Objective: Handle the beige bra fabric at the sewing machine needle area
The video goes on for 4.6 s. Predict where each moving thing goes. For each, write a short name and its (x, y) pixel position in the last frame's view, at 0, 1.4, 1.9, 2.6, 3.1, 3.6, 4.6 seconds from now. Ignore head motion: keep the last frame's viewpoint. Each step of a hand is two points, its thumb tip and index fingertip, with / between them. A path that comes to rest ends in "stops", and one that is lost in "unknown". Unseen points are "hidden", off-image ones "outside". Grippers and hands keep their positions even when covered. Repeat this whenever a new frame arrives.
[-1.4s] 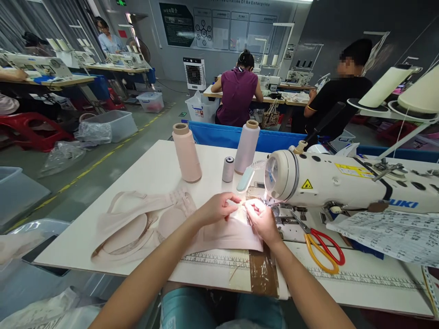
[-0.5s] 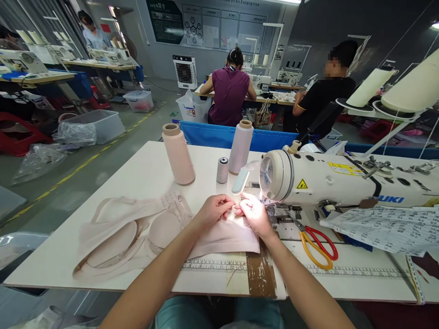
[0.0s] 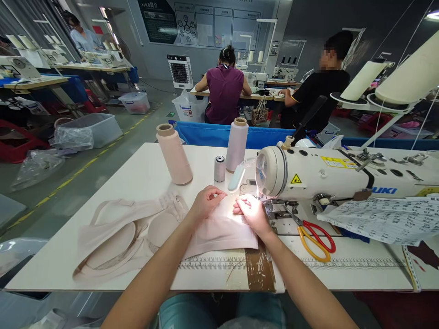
left hand: (226, 194)/(227, 199) (227, 199)/(228, 206) (226, 200)/(226, 205) (228, 199)/(230, 199) (227, 198)/(227, 203) (229, 199)/(229, 208) (230, 202)/(229, 208)
right hand: (236, 199)/(237, 203) (231, 199)/(232, 195) (230, 200)/(231, 196) (230, 199)/(230, 204) (231, 201)/(232, 205) (233, 196)/(234, 200) (231, 196)/(232, 201)

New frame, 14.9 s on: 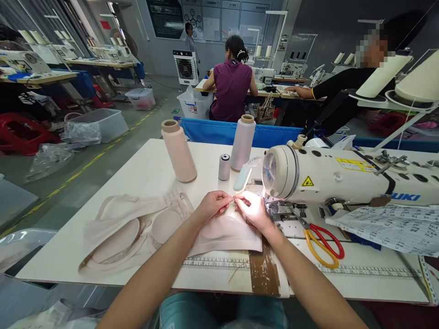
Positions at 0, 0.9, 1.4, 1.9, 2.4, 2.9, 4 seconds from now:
left hand: (235, 198)/(231, 203) (236, 201)/(232, 207) (233, 201)/(234, 206) (234, 202)/(231, 206) (234, 203)/(233, 204) (235, 201)/(231, 206) (229, 192)/(226, 196)
right hand: (236, 200)/(233, 201) (236, 200)/(236, 205) (238, 200)/(237, 206) (238, 200)/(237, 206) (237, 200)/(235, 205) (236, 200)/(235, 205) (241, 197)/(243, 208)

